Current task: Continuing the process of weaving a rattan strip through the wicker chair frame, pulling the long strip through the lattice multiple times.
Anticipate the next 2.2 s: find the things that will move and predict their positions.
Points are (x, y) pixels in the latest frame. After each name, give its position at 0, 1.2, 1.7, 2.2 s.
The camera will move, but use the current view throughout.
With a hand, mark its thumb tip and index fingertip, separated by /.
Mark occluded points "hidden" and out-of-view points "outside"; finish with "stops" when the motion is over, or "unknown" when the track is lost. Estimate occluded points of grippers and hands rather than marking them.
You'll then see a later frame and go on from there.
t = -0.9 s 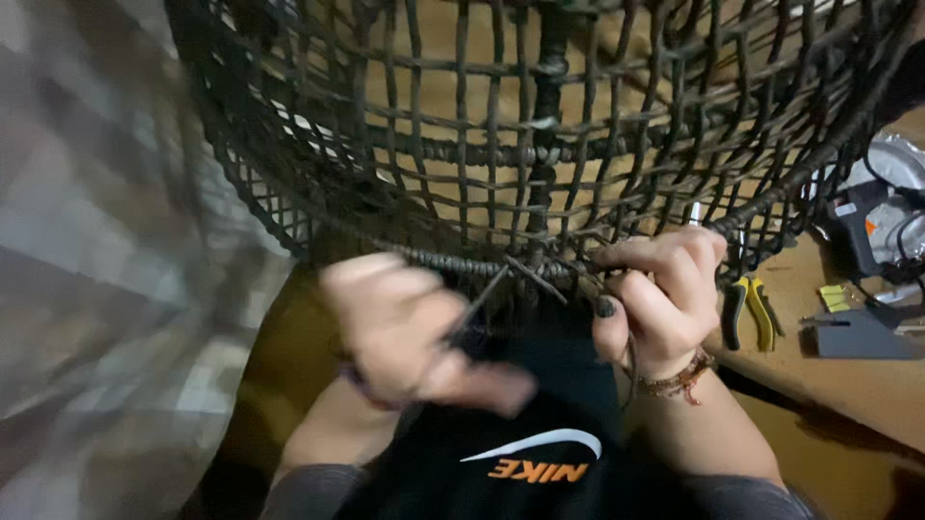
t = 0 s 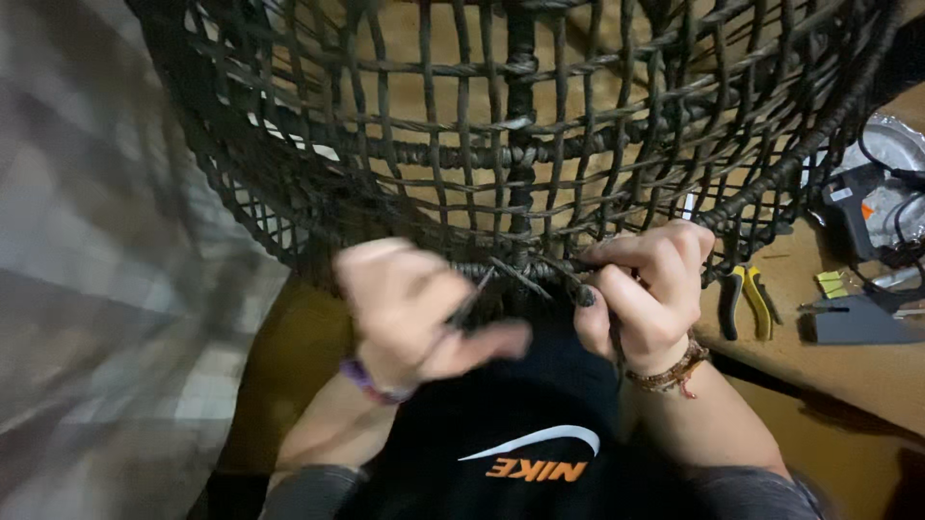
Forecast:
long dark rattan strip: (471, 299) (447, 321) (467, 296) (460, 311)
left hand: (511, 356)/(432, 323) (461, 358)/(411, 347) (510, 340)/(452, 297) (521, 344)/(462, 292)

